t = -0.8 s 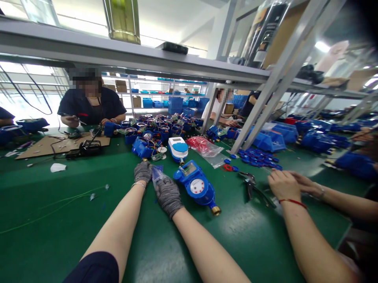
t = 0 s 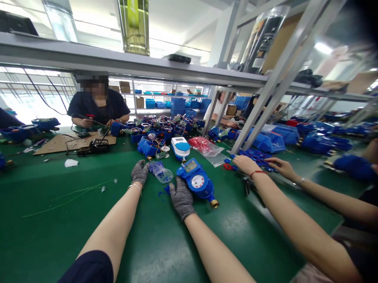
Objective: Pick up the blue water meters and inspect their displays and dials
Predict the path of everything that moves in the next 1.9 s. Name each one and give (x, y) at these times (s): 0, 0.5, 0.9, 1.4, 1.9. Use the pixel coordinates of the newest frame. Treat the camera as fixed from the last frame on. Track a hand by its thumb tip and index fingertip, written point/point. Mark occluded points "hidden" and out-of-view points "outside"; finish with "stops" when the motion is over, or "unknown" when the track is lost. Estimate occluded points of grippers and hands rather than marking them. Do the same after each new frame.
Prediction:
left hand: (149, 163)/(145, 161) (102, 227)/(105, 213) (73, 238)/(79, 223) (71, 236)/(79, 222) (76, 225)/(85, 220)

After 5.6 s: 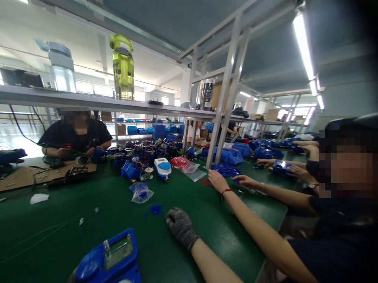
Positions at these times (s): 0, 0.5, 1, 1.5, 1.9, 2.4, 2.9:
right hand: (168, 218)/(167, 219) (168, 218)/(167, 219) (168, 216)/(168, 217) (142, 264)/(142, 268) (141, 263)/(140, 267) outside (167, 210)/(165, 207)

